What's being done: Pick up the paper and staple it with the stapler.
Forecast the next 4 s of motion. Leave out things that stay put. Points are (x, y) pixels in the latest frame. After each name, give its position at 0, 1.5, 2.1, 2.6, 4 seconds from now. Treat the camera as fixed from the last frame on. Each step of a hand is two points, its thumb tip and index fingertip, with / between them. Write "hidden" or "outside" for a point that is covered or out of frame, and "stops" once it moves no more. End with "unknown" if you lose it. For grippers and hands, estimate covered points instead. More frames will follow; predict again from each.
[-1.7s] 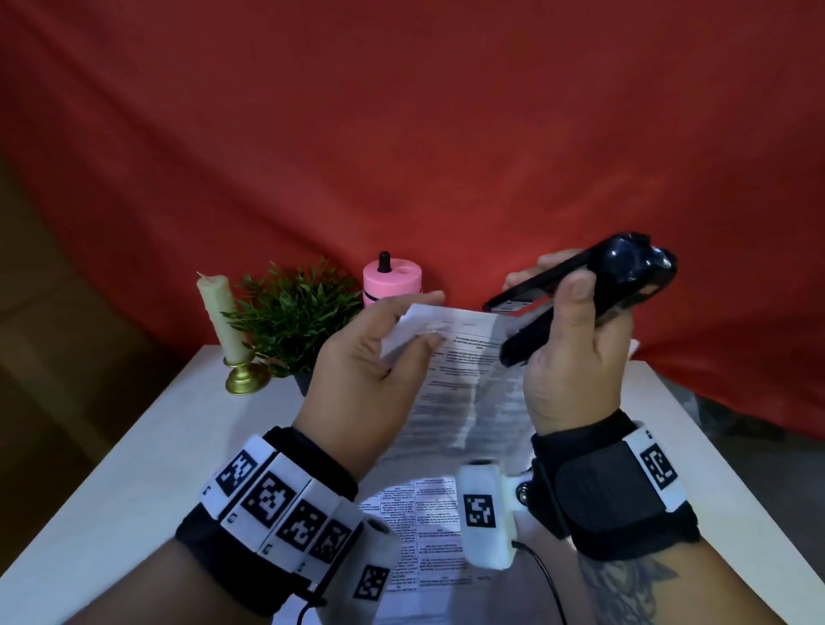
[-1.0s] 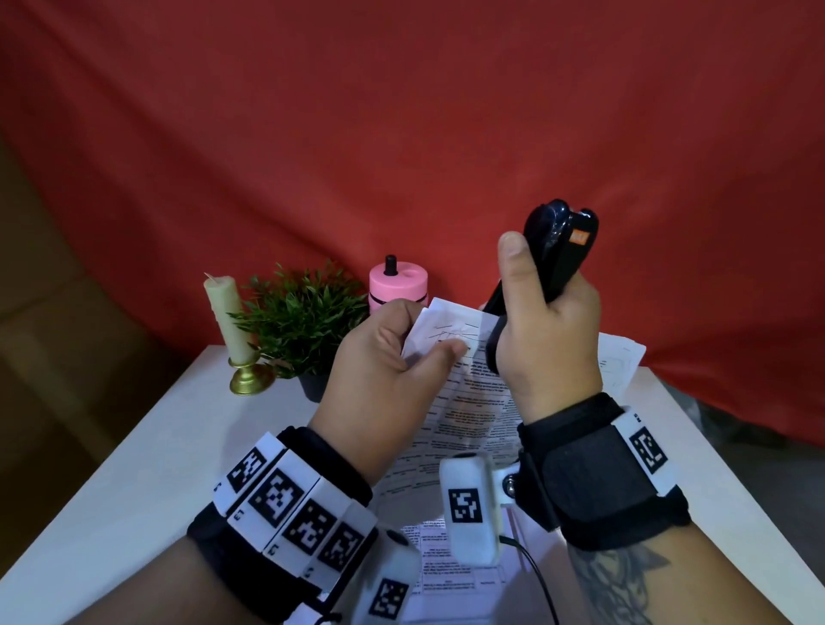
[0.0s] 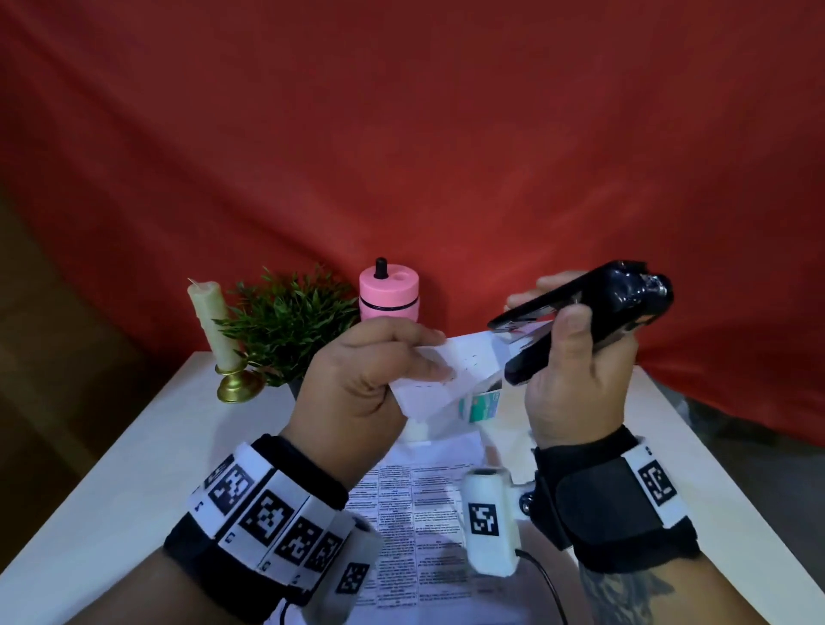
black stapler: (593, 309) (556, 267) (586, 292) (570, 297) (541, 476)
printed paper sheets: (458, 370) (470, 406) (450, 365) (445, 372) (443, 502)
left hand: (406, 382)/(441, 372) (452, 360)/(459, 342) (410, 385)/(439, 364) (399, 383)/(437, 370) (424, 386)/(443, 386)
right hand: (579, 283)/(531, 301) (522, 233)/(510, 293) (579, 253)/(543, 267) (555, 265)/(526, 272) (519, 466)/(526, 477)

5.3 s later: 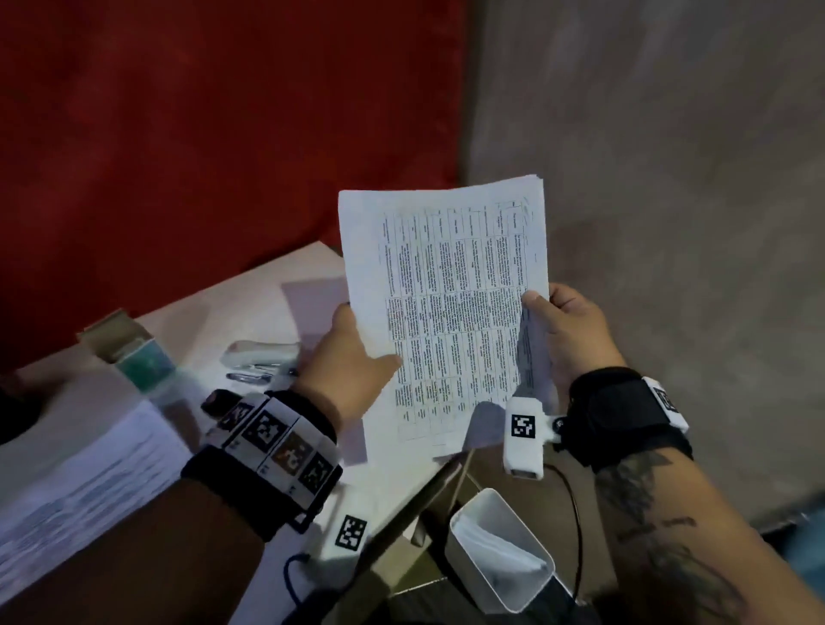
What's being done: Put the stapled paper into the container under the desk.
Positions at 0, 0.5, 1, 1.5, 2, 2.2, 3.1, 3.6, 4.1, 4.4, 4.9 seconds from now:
printed paper sheets: (447, 316) (558, 479) (503, 562) (496, 554) (517, 557) (514, 554) (508, 550) (508, 550) (508, 550) hidden hidden
left hand: (398, 346)/(374, 312) (550, 446)/(545, 395) (509, 511)/(505, 503) (499, 523)/(483, 499) (528, 518)/(527, 511) (517, 516)/(517, 502) (531, 493)/(536, 486) (579, 418)/(576, 398) (489, 329)/(495, 311) (298, 338)/(308, 319) (34, 510)/(46, 496)
right hand: (525, 296)/(523, 301) (608, 456)/(608, 459) (584, 594)/(586, 603) (589, 583)/(587, 592) (603, 576)/(599, 581) (588, 570)/(585, 571) (568, 526)/(566, 521) (588, 418)/(584, 409) (511, 314)/(505, 303) (346, 313)/(337, 306) (178, 422)/(175, 433)

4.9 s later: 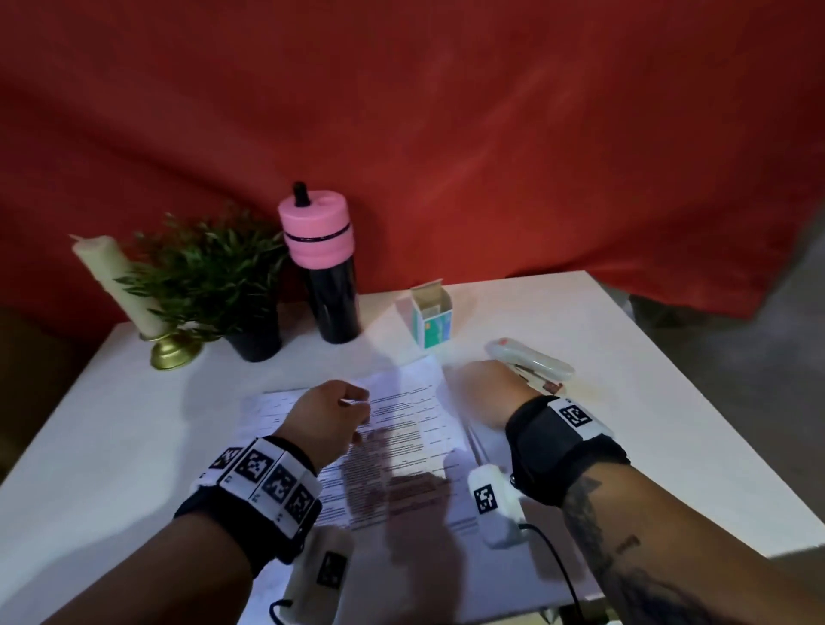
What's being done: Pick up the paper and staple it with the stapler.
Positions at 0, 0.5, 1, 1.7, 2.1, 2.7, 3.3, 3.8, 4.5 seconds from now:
black stapler: (534, 419) (534, 419) (514, 401) (487, 378) (450, 227) (410, 207) (429, 206) (493, 203) (430, 159)
printed paper sheets: (380, 451) (359, 450) (370, 401) (369, 426) (372, 415) (372, 363) (389, 356) (364, 274) (391, 324)
left hand: (362, 402)/(368, 396) (351, 439)/(354, 428) (285, 367)/(231, 341) (296, 368)/(298, 356) (317, 333)/(317, 339) (359, 296)/(356, 307) (352, 303)/(374, 292) (356, 307)/(358, 287) (364, 265)/(365, 258)
right hand: (459, 386)/(448, 392) (435, 388)/(447, 359) (462, 355)/(457, 351) (493, 388)/(488, 379) (414, 226)/(424, 232) (389, 185)/(385, 235) (405, 182)/(401, 223) (482, 183)/(458, 189) (405, 133)/(406, 209)

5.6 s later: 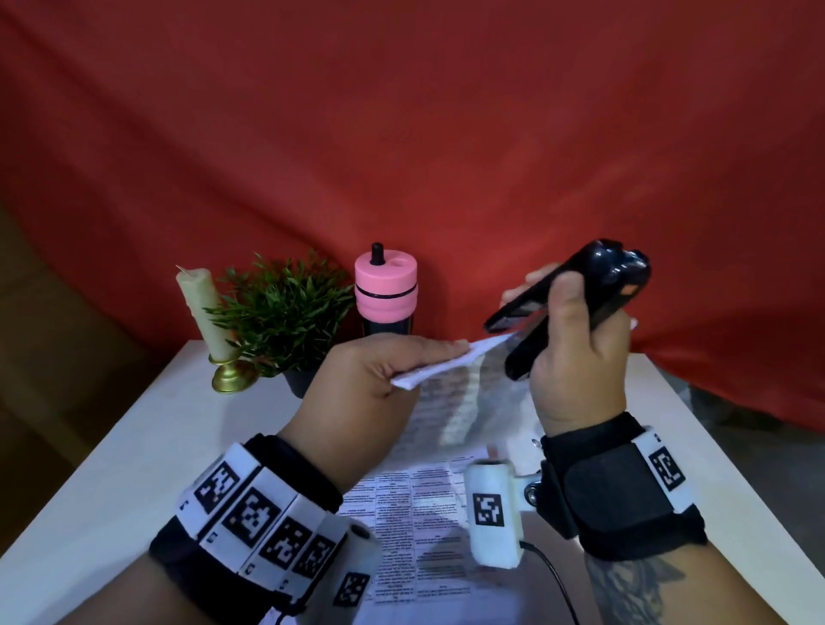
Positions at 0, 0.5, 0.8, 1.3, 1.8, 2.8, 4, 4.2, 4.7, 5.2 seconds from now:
black stapler: (577, 299) (626, 329) (612, 311) (541, 284) (592, 277) (581, 274) (612, 267) (618, 265) (621, 263) (645, 290)
printed paper sheets: (464, 393) (468, 361) (473, 368) (482, 412) (494, 404) (498, 403) (512, 406) (512, 406) (511, 404) (498, 373)
left hand: (425, 371)/(465, 349) (456, 382)/(464, 345) (425, 351)/(463, 330) (458, 357)/(469, 323) (460, 356)/(475, 331) (464, 354)/(486, 325) (468, 356)/(488, 330) (467, 357)/(486, 330) (472, 357)/(488, 336) (466, 374)/(489, 339)
right hand: (558, 267)/(531, 292) (611, 301)/(579, 283) (598, 283)/(547, 296) (517, 254)/(512, 314) (570, 238)/(539, 292) (561, 238)/(523, 290) (591, 221)/(562, 289) (599, 218)/(568, 286) (599, 221)/(566, 287) (660, 248)/(595, 257)

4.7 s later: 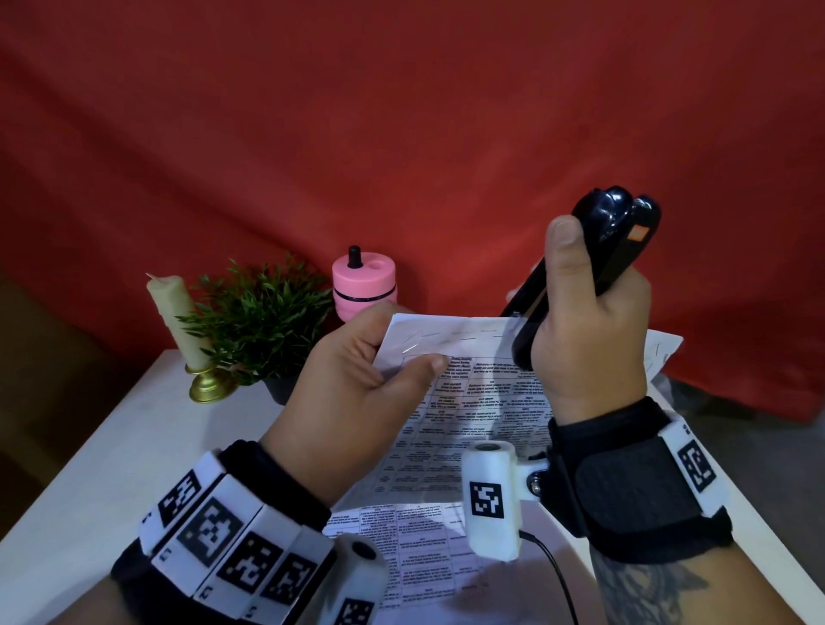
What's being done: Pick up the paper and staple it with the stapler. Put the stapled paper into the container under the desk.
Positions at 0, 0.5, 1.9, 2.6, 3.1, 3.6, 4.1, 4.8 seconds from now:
black stapler: (590, 262) (613, 287) (517, 429) hidden hidden (523, 490) stops
printed paper sheets: (483, 406) (469, 377) (415, 514) (417, 485) (540, 455) outside outside outside
left hand: (445, 359)/(459, 338) (439, 377)/(460, 341) (364, 410)/(388, 400) (380, 370)/(406, 339) (478, 398)/(433, 322) (805, 600)/(803, 537) outside outside
right hand: (562, 222)/(536, 287) (619, 247)/(562, 257) (489, 436)/(502, 442) (455, 441)/(451, 440) (652, 469)/(635, 456) outside outside outside

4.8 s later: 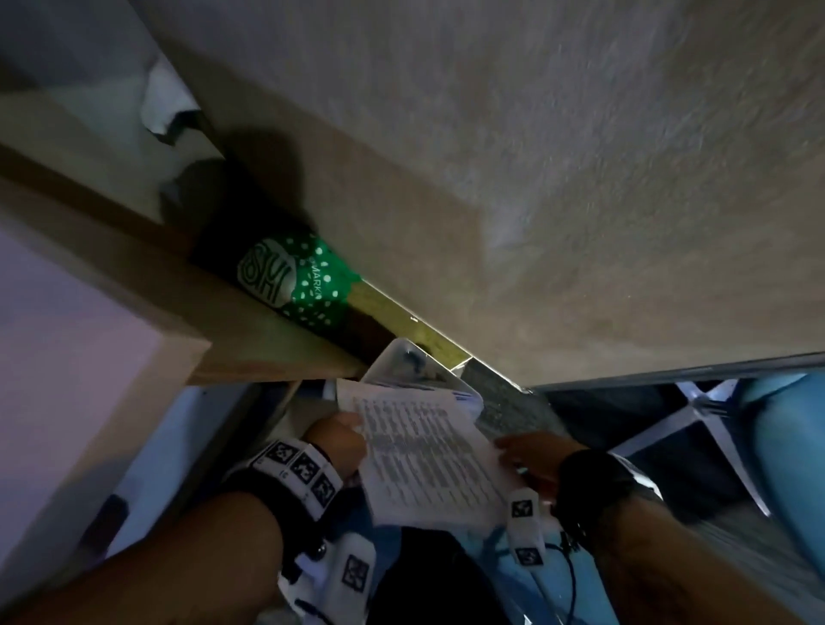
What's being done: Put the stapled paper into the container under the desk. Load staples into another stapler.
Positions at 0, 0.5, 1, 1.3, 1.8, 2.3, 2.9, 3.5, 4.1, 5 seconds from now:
printed paper sheets: (423, 454) (413, 429) (433, 402) (436, 400) (419, 393) (419, 393) (419, 393) hidden hidden hidden
left hand: (359, 445)/(353, 417) (369, 401)/(364, 401) (387, 408)/(393, 403) (412, 402)/(412, 396) (409, 406)/(395, 396) (399, 391)/(408, 383) (168, 295)/(174, 244) unknown
right hand: (501, 463)/(490, 450) (504, 438)/(485, 429) (508, 410)/(507, 421) (517, 413)/(518, 427) (477, 392)/(479, 390) (478, 377)/(480, 364) (289, 168)/(247, 137) unknown

